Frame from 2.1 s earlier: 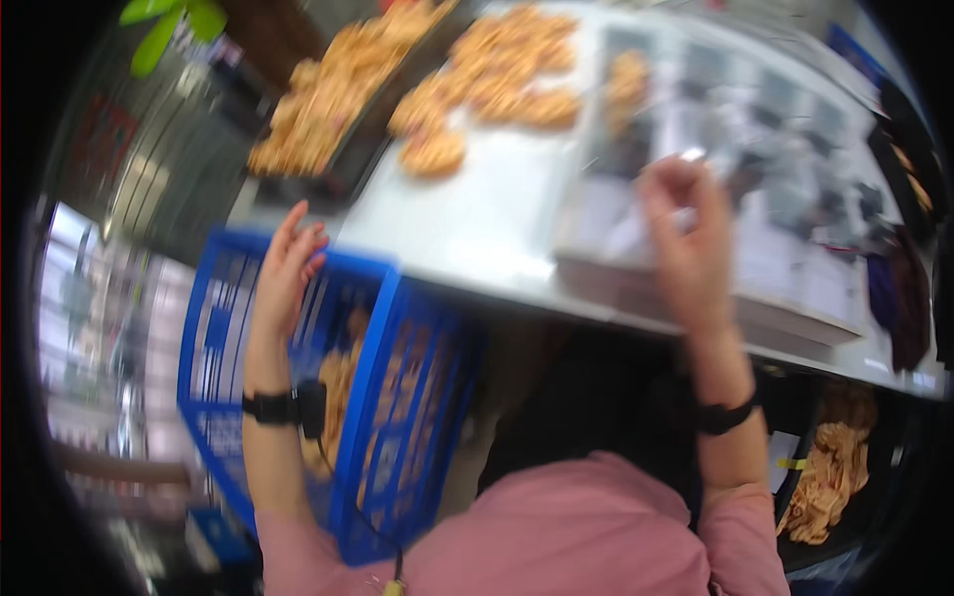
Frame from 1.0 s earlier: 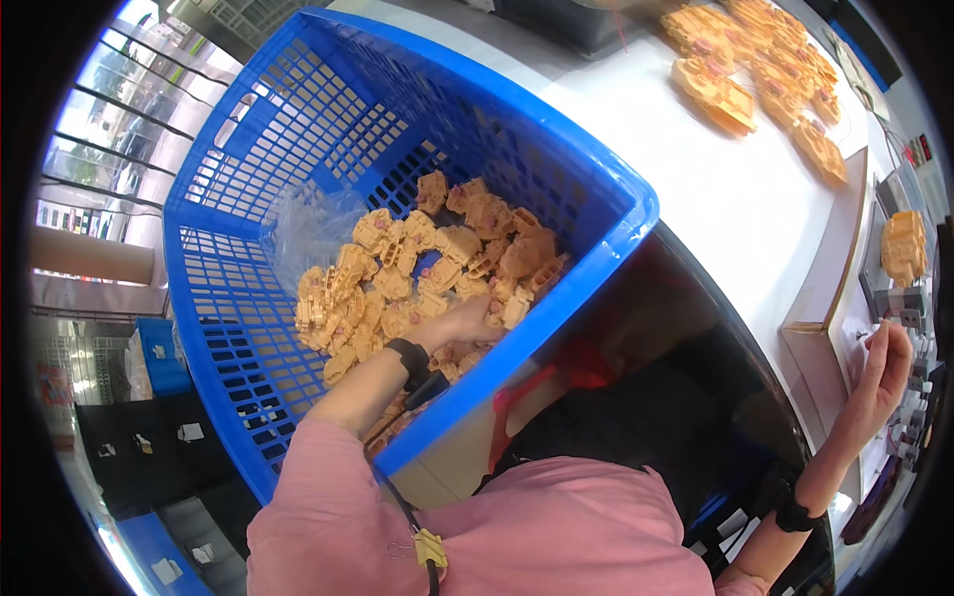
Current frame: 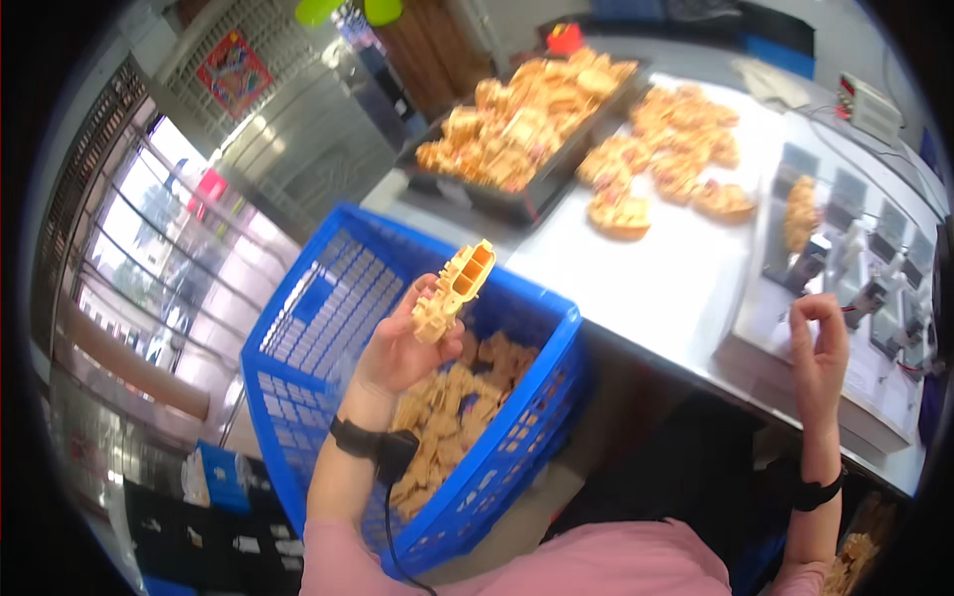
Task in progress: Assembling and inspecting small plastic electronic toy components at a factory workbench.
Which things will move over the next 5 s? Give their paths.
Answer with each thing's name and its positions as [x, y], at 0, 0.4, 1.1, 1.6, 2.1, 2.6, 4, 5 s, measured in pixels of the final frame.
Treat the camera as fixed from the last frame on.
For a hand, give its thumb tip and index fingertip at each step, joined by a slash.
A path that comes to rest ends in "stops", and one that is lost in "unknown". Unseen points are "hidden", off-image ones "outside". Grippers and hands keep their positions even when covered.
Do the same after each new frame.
yellow plastic toy gearbox: [455, 289] [648, 189] [823, 413] [811, 486] [825, 436] [874, 387] [854, 231] [858, 243]
left hand: [413, 318]/[434, 277] [581, 192]/[618, 168] [810, 436]/[801, 339] [776, 549]/[790, 479] [810, 472]/[798, 410] [805, 388]/[807, 345] [861, 249]/[845, 229] [442, 453]/[431, 431]
right hand: [796, 317]/[799, 316] [879, 327]/[894, 305] [783, 447]/[833, 421] [759, 520]/[823, 481] [781, 477]/[830, 432] [838, 412]/[877, 382] [837, 327]/[851, 306] unknown

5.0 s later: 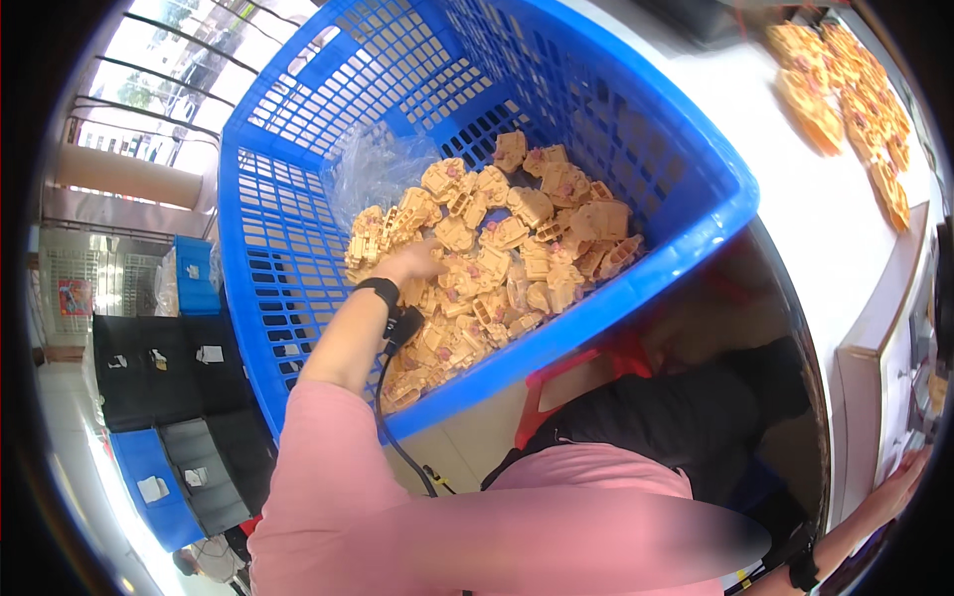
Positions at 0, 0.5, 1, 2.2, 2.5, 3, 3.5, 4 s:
left hand: [443, 273]/[436, 241] [439, 278]/[445, 254] [564, 94]/[577, 49] unknown

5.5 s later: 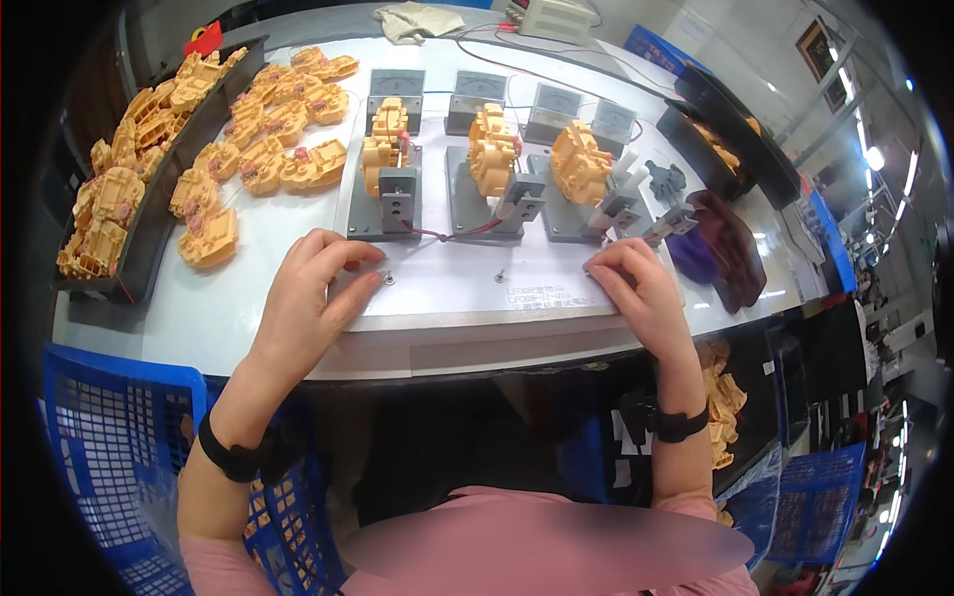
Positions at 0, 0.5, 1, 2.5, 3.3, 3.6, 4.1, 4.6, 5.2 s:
left hand: [367, 281]/[368, 261] [367, 280]/[368, 259] [365, 280]/[366, 260] [341, 276]/[347, 256] [354, 280]/[357, 259] [355, 280]/[359, 259] [357, 281]/[361, 261] [356, 279]/[360, 260] [346, 282]/[350, 262]
right hand: [599, 272]/[594, 266] [592, 270]/[592, 263] [592, 270]/[591, 263] [579, 270]/[577, 261] [585, 272]/[583, 263] [590, 275]/[588, 265] [590, 274]/[589, 265] [589, 276]/[589, 270] [729, 449]/[752, 434]

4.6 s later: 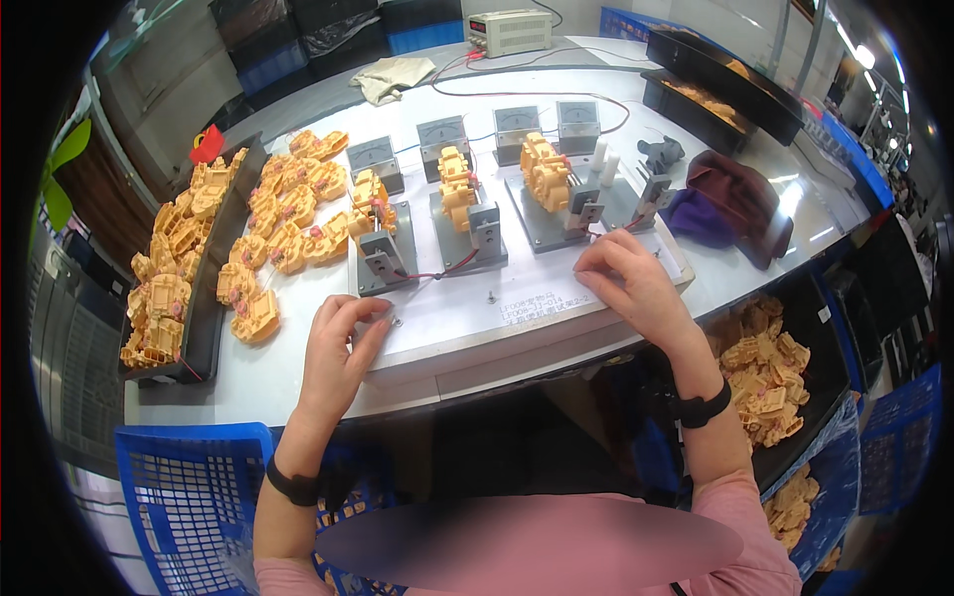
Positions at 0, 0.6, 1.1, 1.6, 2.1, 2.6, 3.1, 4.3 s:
right hand: [588, 275]/[587, 269] [709, 430]/[727, 412] [668, 445]/[680, 434] [714, 508]/[733, 507] [698, 513]/[715, 524] [662, 522]/[679, 545] [704, 490]/[723, 517] unknown

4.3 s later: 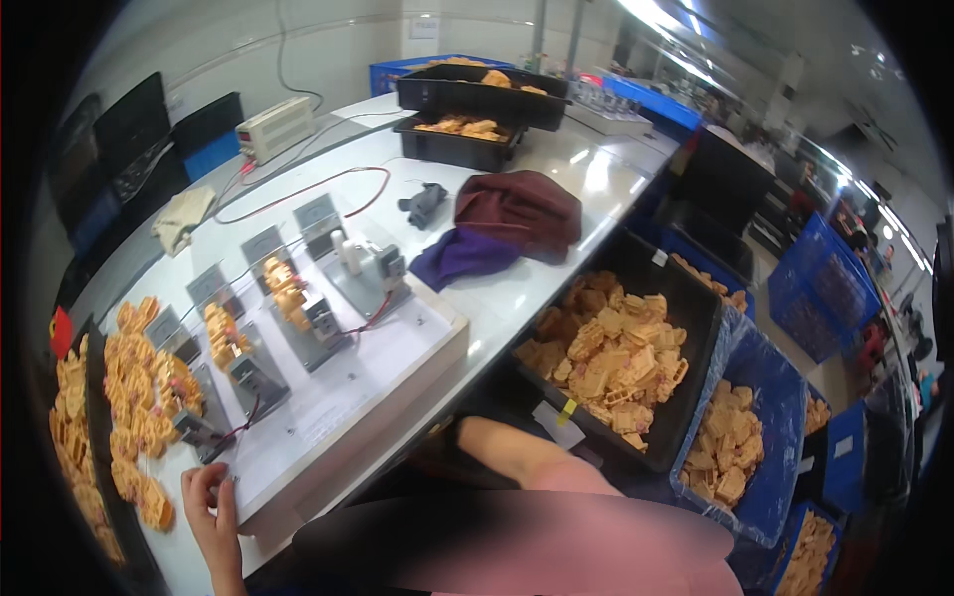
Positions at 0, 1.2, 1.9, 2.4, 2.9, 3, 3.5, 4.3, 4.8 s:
left hand: [227, 486]/[223, 473] [235, 489]/[228, 473] [242, 481]/[236, 467] [236, 478]/[231, 465] [232, 477]/[229, 467] [233, 476]/[230, 467] [234, 475]/[232, 467] stops

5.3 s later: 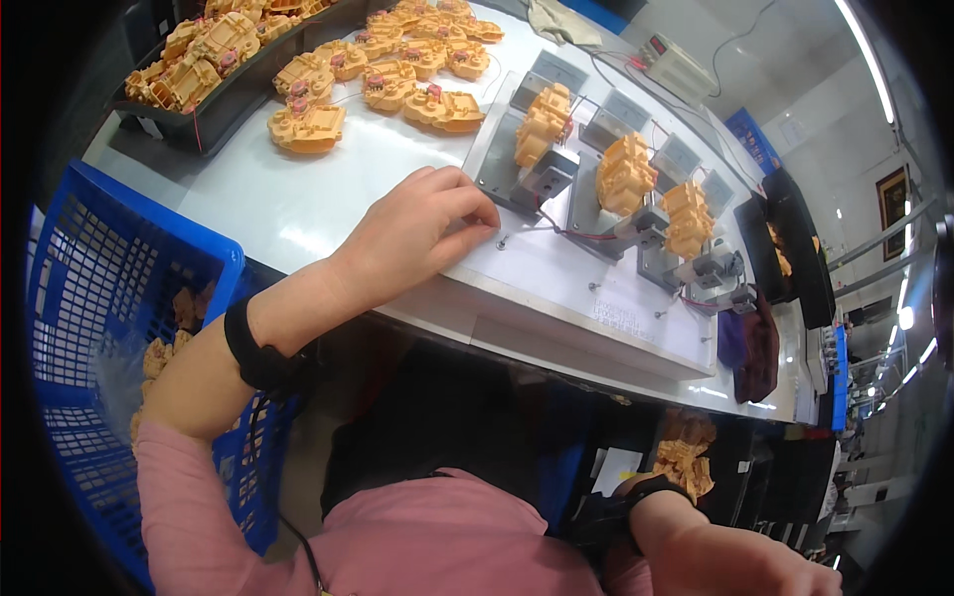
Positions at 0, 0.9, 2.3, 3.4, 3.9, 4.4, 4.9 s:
left hand: [486, 234]/[487, 226] [489, 235]/[489, 228] [492, 235]/[493, 226] [474, 251]/[482, 240] [465, 247]/[473, 233] [458, 248]/[464, 236] [467, 242]/[467, 228]

